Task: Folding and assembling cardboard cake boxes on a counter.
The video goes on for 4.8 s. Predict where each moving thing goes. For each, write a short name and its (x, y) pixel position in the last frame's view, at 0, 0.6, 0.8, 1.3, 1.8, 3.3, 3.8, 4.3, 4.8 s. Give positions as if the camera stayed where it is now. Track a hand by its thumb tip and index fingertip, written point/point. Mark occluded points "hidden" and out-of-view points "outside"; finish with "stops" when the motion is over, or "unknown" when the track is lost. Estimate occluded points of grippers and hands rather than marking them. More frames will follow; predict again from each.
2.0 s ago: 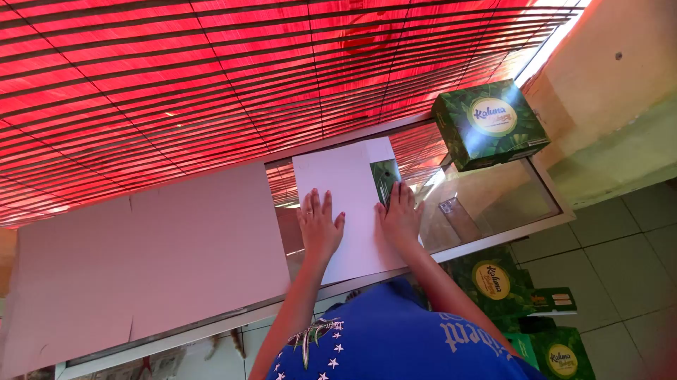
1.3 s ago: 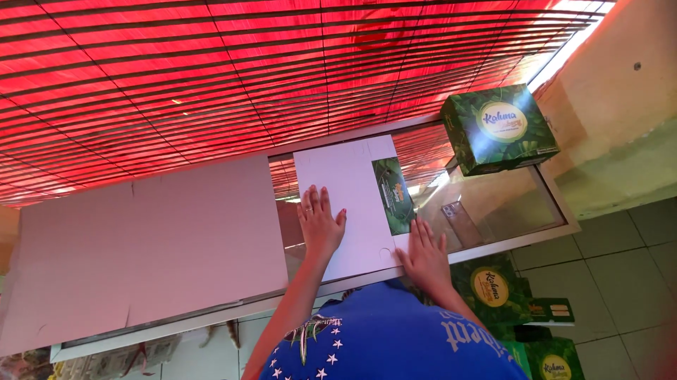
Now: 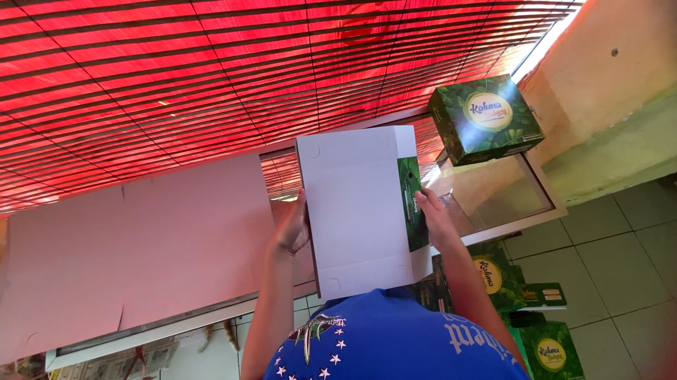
white and green cardboard cake box blank: (360, 211) (336, 197) (301, 203) (321, 188) (321, 199) (386, 185) (283, 234) stops
left hand: (300, 191)/(322, 185) (288, 169)/(291, 164) (255, 174)/(255, 162) (291, 165)/(276, 154) (323, 165)/(296, 153) (277, 211)/(264, 194) (212, 237)/(183, 225) (352, 218)/(343, 196) (358, 201)/(344, 179)
right hand: (418, 195)/(414, 189) (385, 180)/(363, 191) (398, 187)/(378, 185) (330, 236)/(328, 206) (337, 256)/(320, 219) (451, 217)/(443, 214) (400, 281)/(406, 294) (351, 248)/(345, 225) (393, 215)/(398, 194)

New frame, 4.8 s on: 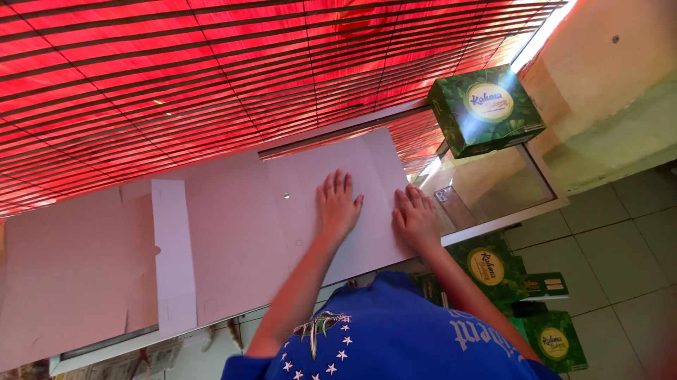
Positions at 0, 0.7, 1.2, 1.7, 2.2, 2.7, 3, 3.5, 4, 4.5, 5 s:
white and green cardboard cake box blank: (284, 227) (277, 235) (272, 239) (269, 240) (271, 242) (268, 239) (273, 238) (280, 243) (285, 233) (289, 243) (296, 245)
left hand: (361, 197)/(346, 174) (379, 148)/(376, 141) (404, 187)/(385, 159) (375, 161)/(376, 154) (375, 158)/(373, 159) (388, 189)/(376, 164) (384, 188)/(380, 163) (384, 175)/(378, 154) (342, 161)/(326, 140) (343, 178)/(333, 167) (373, 208)/(346, 176)
right hand: (395, 211)/(401, 189) (391, 216)/(396, 194) (407, 218)/(405, 201) (395, 199)/(395, 185) (388, 184)/(387, 159) (400, 176)/(395, 163) (391, 181)/(387, 165) (389, 169)/(388, 150) (394, 167)/(393, 146) (397, 175)/(397, 156) (380, 183)/(377, 165)

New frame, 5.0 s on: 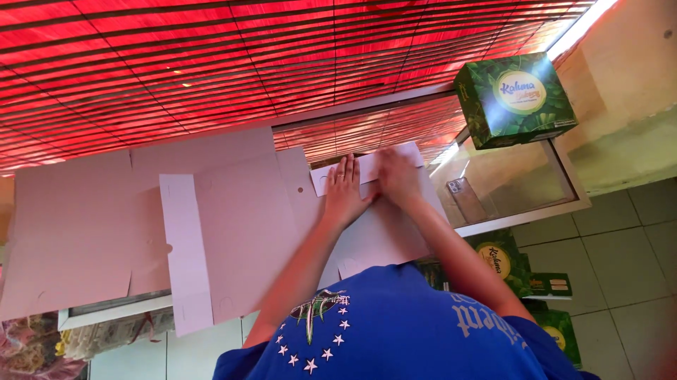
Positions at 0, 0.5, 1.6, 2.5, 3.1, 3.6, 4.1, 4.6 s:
white and green cardboard cake box blank: (296, 224) (293, 222) (301, 226) (301, 229) (305, 230) (305, 233) (310, 231) (311, 230)
left hand: (377, 193)/(352, 158) (338, 193)/(308, 165) (288, 185)/(293, 171) (316, 228)/(297, 188) (203, 193)/(202, 183) (185, 205)/(187, 199) (225, 222)/(197, 203) (296, 175)/(291, 157)
right hand: (387, 168)/(385, 148) (372, 174)/(380, 150) (375, 177)/(386, 152) (378, 181)/(387, 153) (379, 178)/(388, 151) (378, 179)/(388, 152) (393, 179)/(397, 161) (473, 177)/(466, 173)

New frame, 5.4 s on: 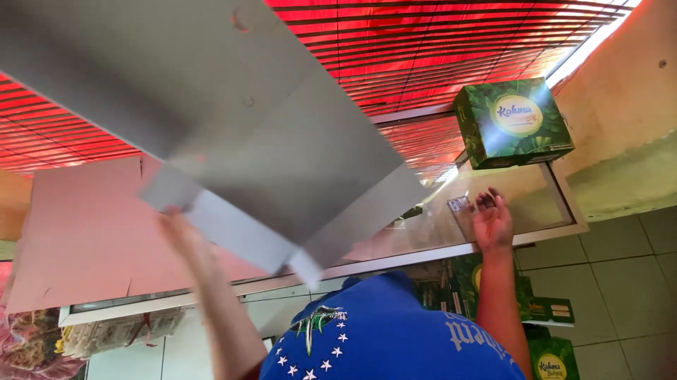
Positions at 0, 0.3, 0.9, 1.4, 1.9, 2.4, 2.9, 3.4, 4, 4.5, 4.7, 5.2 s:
white and green cardboard cake box blank: (249, 121) (323, 177) (329, 199) (320, 203) (309, 207) (308, 211) (309, 208) (313, 209) (312, 209) (315, 208) (315, 206) (306, 207)
left hand: (168, 208)/(163, 203) (343, 266)/(346, 268) (310, 220)/(302, 206) (286, 220)/(268, 203) (292, 225)/(255, 198) (291, 235)/(253, 203) (293, 232)/(255, 200) (296, 232)/(258, 202) (297, 231)/(259, 201) (298, 230)/(261, 201) (298, 229)/(262, 202) (299, 215)/(274, 202)
right hand: (501, 197)/(492, 189) (497, 199)/(489, 189) (498, 199)/(490, 190) (471, 200)/(463, 192) (442, 205)/(442, 196) (430, 197)/(433, 196) (434, 196)/(432, 197) (436, 194)/(434, 196) (436, 196)/(433, 196) (436, 196)/(436, 193) (434, 200)/(437, 193) (426, 205)/(428, 194)

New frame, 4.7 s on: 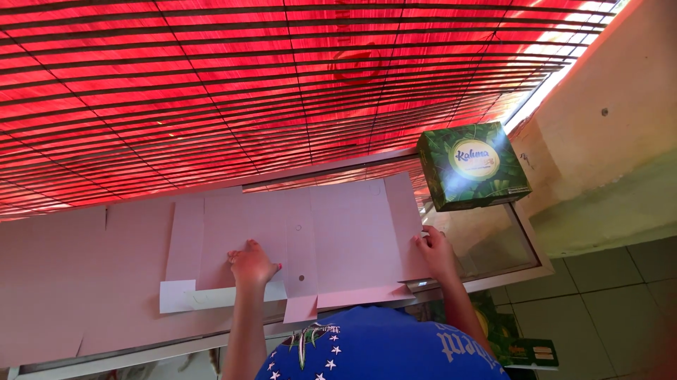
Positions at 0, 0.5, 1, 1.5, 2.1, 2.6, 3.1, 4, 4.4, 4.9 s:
white and green cardboard cake box blank: (299, 244) (290, 245) (265, 258) (261, 259) (261, 263) (261, 262) (258, 258) (256, 256) (257, 259) (235, 265)
left hand: (281, 267)/(246, 239) (283, 253)/(258, 240) (372, 206)/(365, 175) (378, 195)/(374, 177) (377, 224)/(375, 217) (384, 233)/(379, 207) (362, 223)/(365, 213) (331, 227)/(328, 210) (360, 243)/(348, 211) (327, 242)/(308, 213)
right hand: (416, 238)/(419, 230) (409, 242)/(411, 231) (384, 250)/(383, 235) (383, 249)/(386, 233) (384, 252)/(385, 238) (382, 248)/(384, 239) (374, 235)/(373, 214) stops

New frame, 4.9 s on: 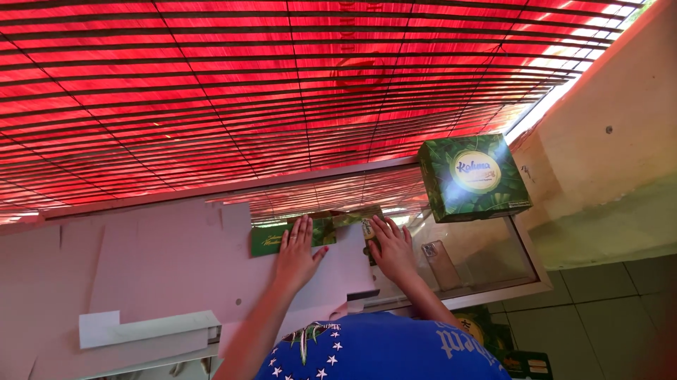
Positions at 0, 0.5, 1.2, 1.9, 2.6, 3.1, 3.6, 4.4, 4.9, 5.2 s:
white and green cardboard cake box blank: (235, 269) (268, 258) (270, 258) (269, 258) (265, 266) stops
left hand: (327, 247)/(308, 218) (359, 239)/(344, 214) (359, 240)/(348, 216) (342, 233)/(335, 213) (341, 206)/(326, 217) (345, 206)/(332, 218) (350, 207)/(335, 219) (338, 211)/(331, 216) (326, 205)/(308, 221) (323, 204)/(312, 219)
right hand: (371, 243)/(372, 219) (367, 210)/(368, 186) (371, 221)/(366, 217) (360, 230)/(353, 216) (361, 233)/(352, 222) stops

